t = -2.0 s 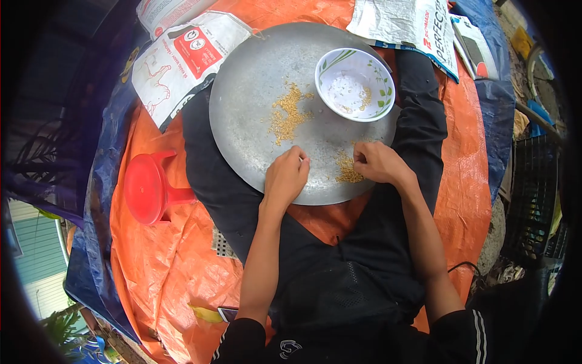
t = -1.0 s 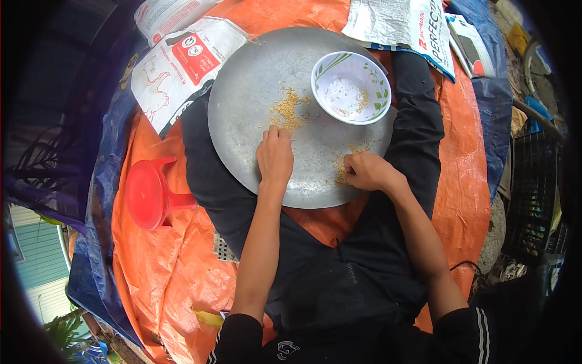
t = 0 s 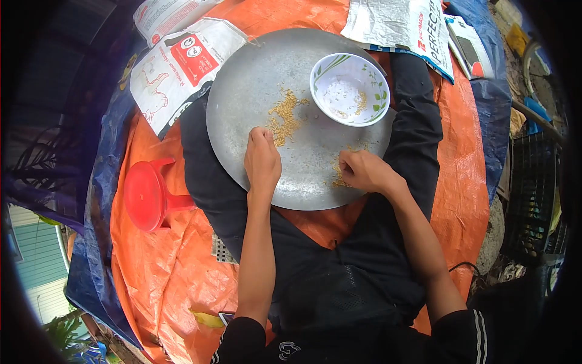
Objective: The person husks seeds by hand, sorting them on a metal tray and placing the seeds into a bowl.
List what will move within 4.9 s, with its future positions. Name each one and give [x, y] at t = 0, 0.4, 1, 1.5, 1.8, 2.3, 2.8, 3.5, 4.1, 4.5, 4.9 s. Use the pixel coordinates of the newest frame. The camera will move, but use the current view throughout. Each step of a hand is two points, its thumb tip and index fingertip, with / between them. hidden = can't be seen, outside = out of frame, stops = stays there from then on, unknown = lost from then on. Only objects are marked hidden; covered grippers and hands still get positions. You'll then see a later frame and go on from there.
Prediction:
left hand: [269, 132]/[266, 135] [299, 142]/[301, 150] [314, 150]/[312, 153] [315, 150]/[312, 154] [315, 151]/[313, 157] [315, 155]/[315, 160] [313, 151]/[315, 156] [316, 154]/[315, 158] [314, 153]/[315, 159] [318, 152]/[319, 158] [318, 159]/[318, 159]
right hand: [347, 172]/[348, 167] [325, 157]/[326, 153] stops

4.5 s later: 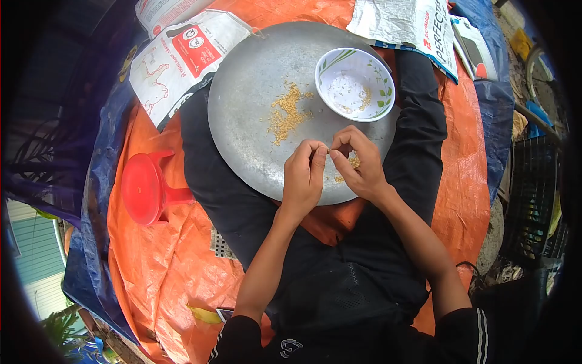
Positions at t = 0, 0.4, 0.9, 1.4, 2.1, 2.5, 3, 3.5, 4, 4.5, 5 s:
white bowl with green leaf pattern: [355, 85] [355, 85] [355, 85] [355, 85] [355, 85] [355, 85] [355, 85] [358, 77] [396, 60] [381, 70] [350, 86]
left hand: [323, 146]/[324, 153] [323, 154]/[323, 153] [322, 155]/[320, 154] [323, 154]/[320, 158] [328, 154]/[325, 157] [340, 163]/[338, 162] [346, 164]/[340, 165] [347, 162]/[337, 161] [333, 105]/[330, 103] [327, 100]/[325, 100] [295, 104]/[290, 104]
right hand: [332, 152]/[337, 148] [330, 154]/[333, 149] [328, 155]/[331, 150] [329, 159]/[333, 153] [340, 142]/[328, 146] [352, 128]/[331, 133] [390, 115]/[382, 114] [375, 104]/[371, 105] [411, 92]/[403, 93] [393, 103]/[386, 105] [369, 113]/[363, 117]

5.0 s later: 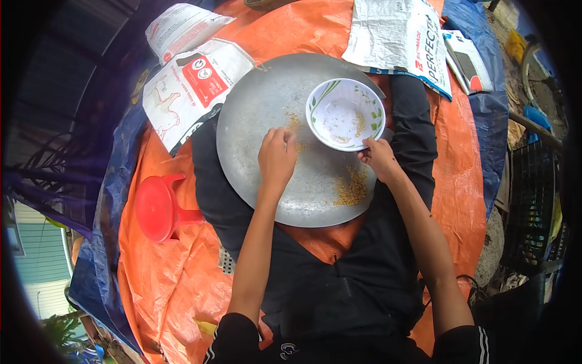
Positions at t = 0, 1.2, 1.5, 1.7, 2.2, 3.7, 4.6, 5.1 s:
left hand: [294, 135]/[290, 136] [283, 167]/[281, 165] [282, 162]/[279, 164] [281, 163]/[278, 162] [285, 161]/[281, 160] [316, 185]/[314, 184] [314, 182]/[314, 185] [315, 184]/[318, 186]
right hand: [364, 140]/[358, 143] [363, 151]/[384, 132] [337, 180]/[342, 164] [322, 198]/[322, 182] [325, 195]/[325, 181] unknown

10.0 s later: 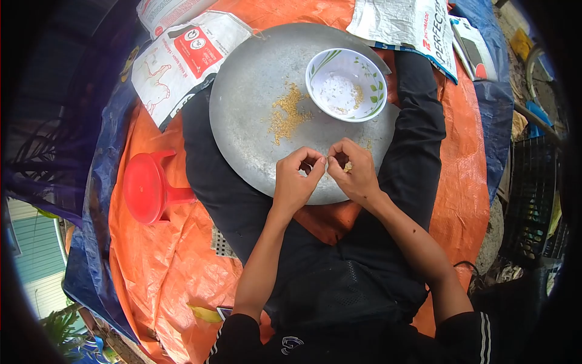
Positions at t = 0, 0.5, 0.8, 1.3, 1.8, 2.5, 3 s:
left hand: [323, 159]/[321, 160] [314, 157]/[311, 158] [311, 158]/[308, 158] [312, 159]/[309, 158] [310, 159]/[306, 158] [307, 119]/[305, 116] [309, 120]/[307, 120]
right hand: [331, 158]/[333, 155] [360, 92]/[367, 98] [370, 91]/[375, 92] [367, 88]/[369, 85] [370, 136]/[374, 140] [360, 165]/[362, 158] [360, 162]/[362, 155]

